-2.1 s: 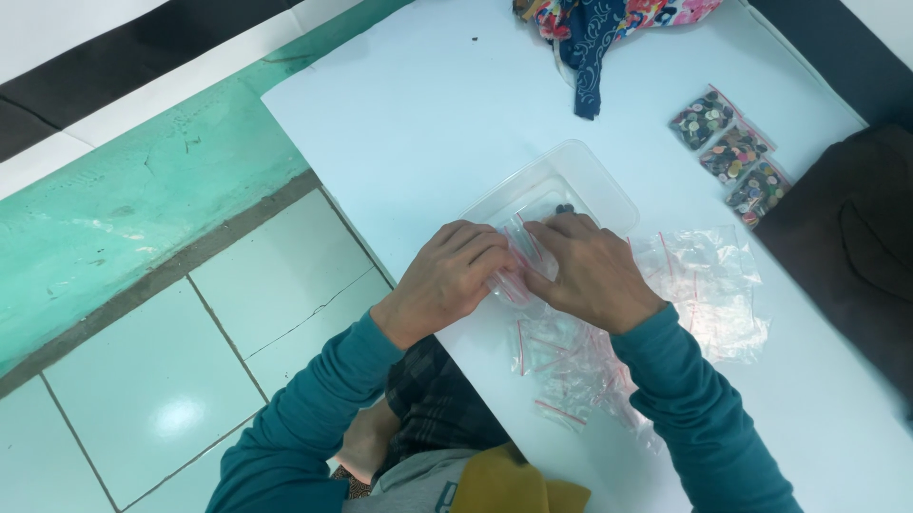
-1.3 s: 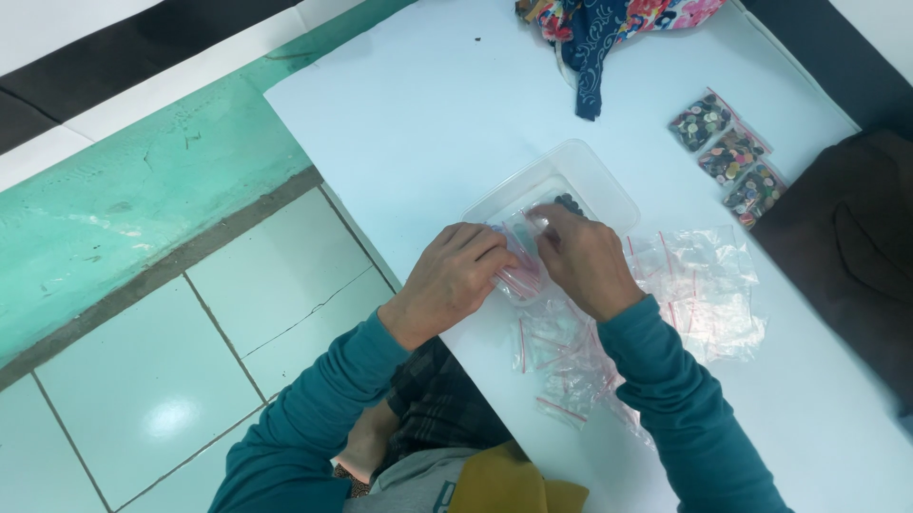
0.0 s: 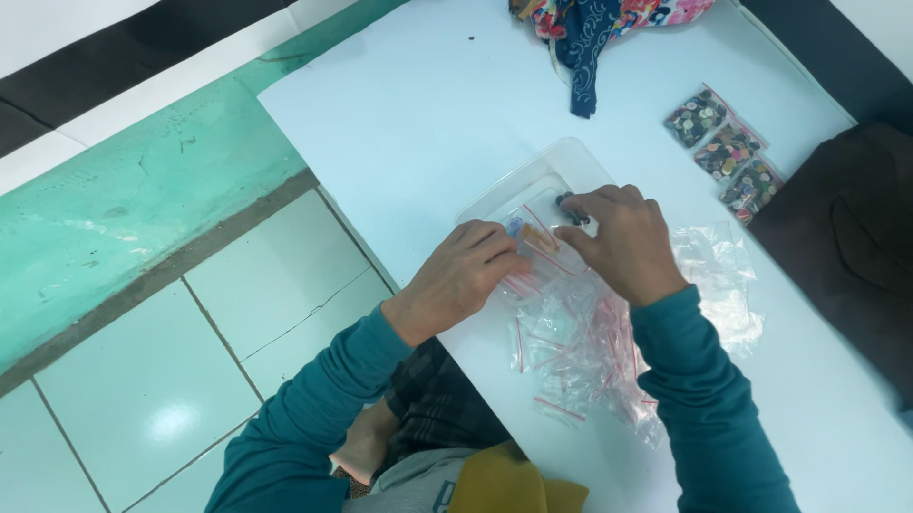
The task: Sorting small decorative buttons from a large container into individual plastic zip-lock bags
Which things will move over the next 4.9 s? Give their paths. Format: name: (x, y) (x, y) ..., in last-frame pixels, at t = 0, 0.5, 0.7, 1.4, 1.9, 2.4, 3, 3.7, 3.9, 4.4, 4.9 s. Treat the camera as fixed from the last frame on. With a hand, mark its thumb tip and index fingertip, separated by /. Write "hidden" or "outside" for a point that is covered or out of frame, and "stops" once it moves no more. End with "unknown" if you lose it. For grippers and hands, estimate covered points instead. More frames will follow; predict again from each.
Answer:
clear plastic tub for filled bags: (548, 214) (548, 214) (548, 214) (554, 223) (554, 226) (544, 206) (520, 206) stops
bunch of filled zip bags: (524, 259) (523, 266) (525, 262) (512, 274) (509, 277) (496, 257) (490, 235) stops
left hand: (508, 263)/(524, 263) (507, 261)/(542, 247) (504, 263)/(525, 256) (533, 255)/(550, 224) (593, 232)/(550, 252) (581, 217)/(540, 222) (664, 435)/(675, 363) outside outside outside outside
right hand: (562, 226)/(566, 206) (538, 238)/(537, 231) (549, 232)/(553, 229) (526, 303)/(538, 271) (557, 297)/(555, 284) (545, 275)/(545, 261) (729, 448)/(737, 416) outside outside outside outside

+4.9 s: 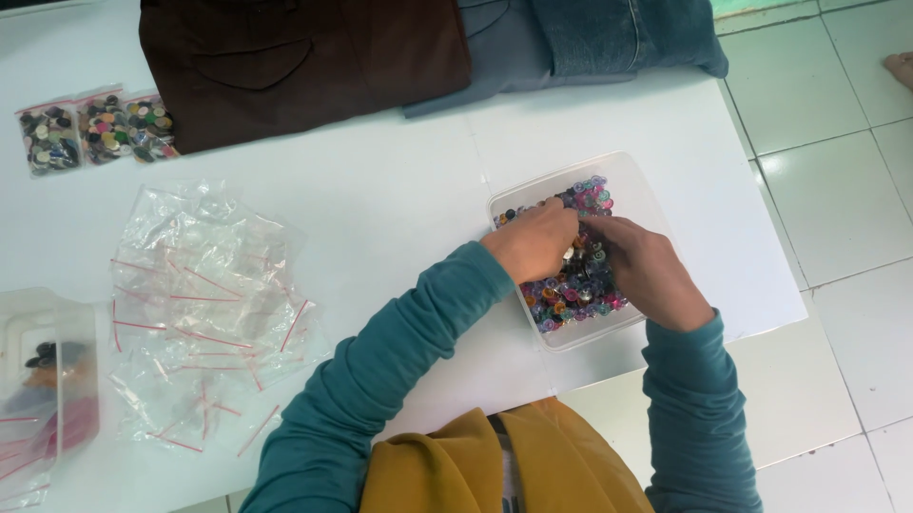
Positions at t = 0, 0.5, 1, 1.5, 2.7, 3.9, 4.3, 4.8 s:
silver button: hidden hidden hidden hidden hidden hidden (491, 243) (393, 260)
dark metal button: hidden hidden hidden hidden hidden hidden (552, 243) (410, 254)
left hand: (553, 248)/(554, 244) (546, 290)/(548, 303) (547, 263)/(549, 261) (562, 224)/(564, 224) (545, 229)/(541, 240) (545, 237)/(535, 240) (477, 253)/(469, 252) (376, 269)/(369, 270)
right hand: (616, 248)/(581, 216) (612, 304)/(589, 279) (603, 269)/(597, 247) (590, 241)/(586, 227) (586, 231)/(580, 212) (559, 267)/(557, 256) (543, 250)/(549, 240) (406, 257)/(405, 255)

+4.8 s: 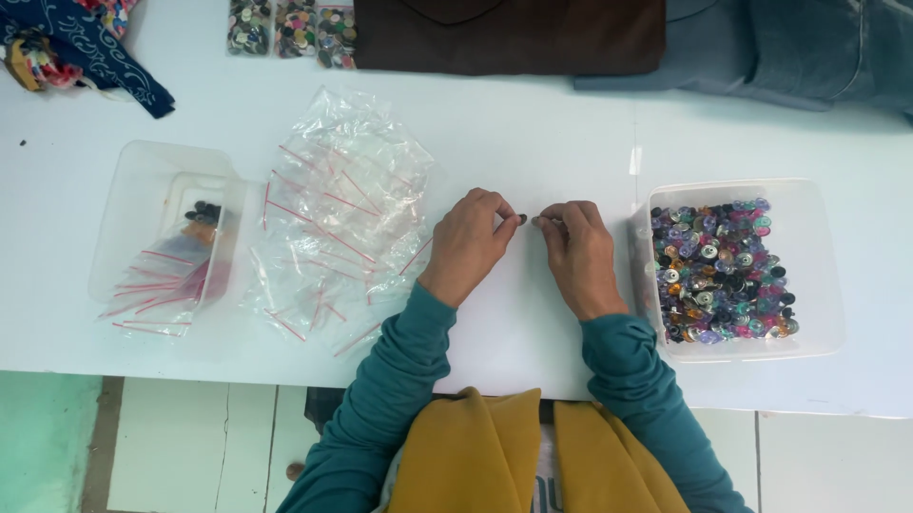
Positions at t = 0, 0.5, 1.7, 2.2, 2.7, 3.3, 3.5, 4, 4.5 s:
silver button: (521, 219) (512, 216) (503, 209) stops
dark metal button: hidden hidden hidden hidden (680, 272) (621, 253) (524, 247) (505, 242) (506, 241)
dark metal button: hidden hidden hidden hidden (692, 285) (673, 281) (584, 287) (530, 243) (529, 242)
left hand: (514, 221)/(505, 221) (515, 219)/(508, 203) (659, 258)/(658, 266) (668, 258)/(667, 263) (682, 265)/(671, 271) (615, 253)/(610, 250) (519, 248)/(514, 246) (493, 242)/(491, 240) (527, 240)/(523, 229)
right hand: (546, 218)/(545, 216) (553, 221)/(558, 202) (692, 303)/(699, 285) (691, 300)/(693, 287) (702, 286)/(711, 279) (675, 285)/(681, 277) (592, 290)/(597, 280) (540, 243)/(542, 241) (556, 262)/(558, 244)

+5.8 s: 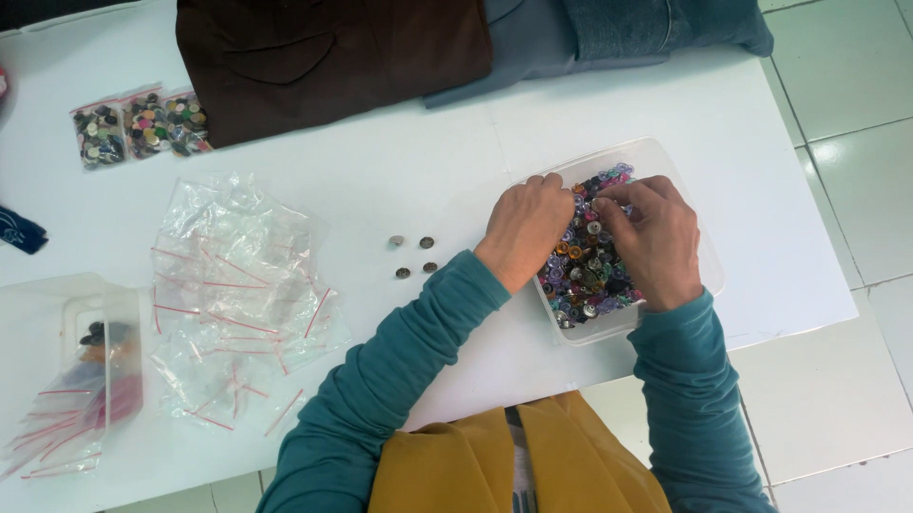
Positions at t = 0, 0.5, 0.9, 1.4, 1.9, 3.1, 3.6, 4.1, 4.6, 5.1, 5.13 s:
dark metal button: hidden (596, 202) (593, 205) (446, 317) (429, 302) stops
left hand: (556, 203)/(551, 212) (558, 203)/(556, 209) (549, 197)/(560, 201) (392, 327)/(382, 322) (396, 317)/(389, 317) (589, 234)/(589, 233) (573, 213)/(580, 199) (572, 209)/(589, 206) (579, 212)/(583, 213) (586, 216)/(589, 213) (587, 218)/(590, 215)
right hand: (603, 199)/(603, 196) (602, 204)/(603, 200) (598, 203)/(599, 193) (447, 316)/(442, 310) (430, 301)/(429, 294) (656, 222)/(639, 206) (598, 249)/(584, 236) (664, 270)/(638, 233) (632, 256)/(614, 226) (610, 246)/(608, 234) (609, 246)/(608, 235)

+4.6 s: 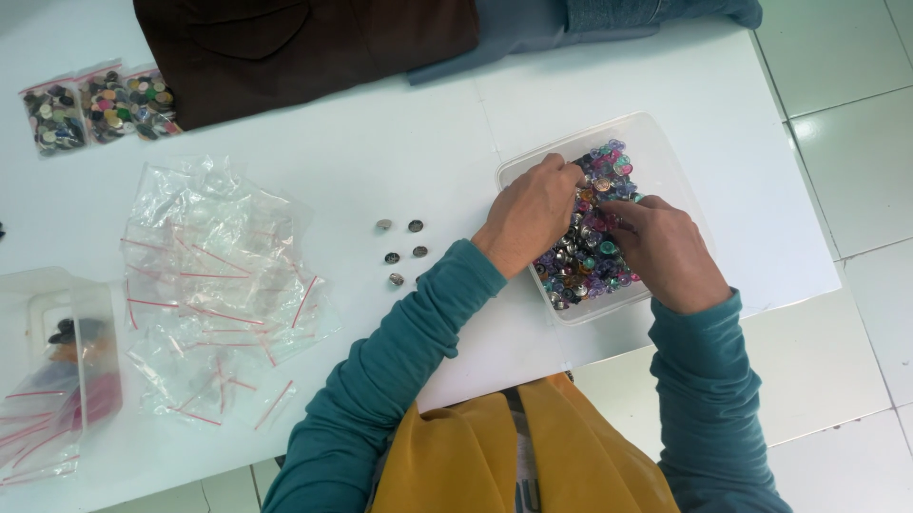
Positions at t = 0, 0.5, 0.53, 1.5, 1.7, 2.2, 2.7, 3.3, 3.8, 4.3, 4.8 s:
dark metal button: hidden hidden hidden (594, 209) (597, 200) (597, 197) (603, 193) (425, 323) (413, 312) (409, 312) (406, 312)
dark metal button: hidden hidden hidden hidden hidden hidden (601, 230) (481, 308) (436, 303) stops
left hand: (569, 188)/(574, 189) (577, 192)/(580, 189) (577, 194)/(580, 191) (590, 211)/(581, 206) (593, 204)/(582, 202) (594, 201)/(582, 199) (595, 198)/(583, 200) (406, 338)/(400, 330) (391, 323)/(386, 322) (387, 324)/(381, 317) (421, 331)/(417, 314)
right hand: (622, 232)/(604, 203) (600, 223)/(599, 210) (600, 223)/(599, 211) (622, 211)/(614, 196) (652, 234)/(641, 222) (634, 257)/(627, 260) (608, 241)/(604, 227) (468, 326)/(463, 304) (428, 316)/(420, 308) (423, 315)/(415, 305) (456, 340)/(440, 321)

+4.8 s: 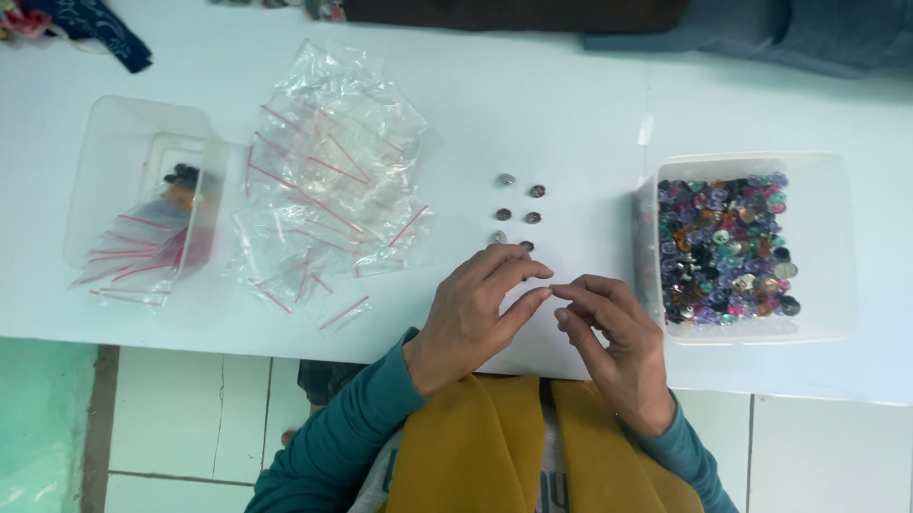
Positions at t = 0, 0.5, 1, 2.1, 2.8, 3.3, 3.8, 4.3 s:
shiny metal button: hidden hidden hidden (668, 179) (517, 148) (506, 156) (495, 164) (495, 164)
shiny metal button: hidden hidden hidden (698, 192) (540, 156) (526, 162) (510, 169) (510, 169)
empty clear zip bag: (337, 296) (337, 296) (337, 296) hidden hidden hidden (324, 301) (318, 326)
left hand: (547, 290)/(548, 272) (702, 285)/(685, 308) (729, 260)/(732, 261) (654, 179)/(650, 172) (510, 152)/(507, 151) (508, 155)/(501, 144) (271, 312)/(269, 302) (264, 343)/(265, 332)
right hand: (567, 312)/(559, 287) (804, 300)/(799, 284) (768, 287)/(766, 272) (708, 197)/(715, 195) (557, 155)/(554, 154) (533, 150)/(533, 142) (355, 273)/(346, 267) (319, 345)/(318, 338)

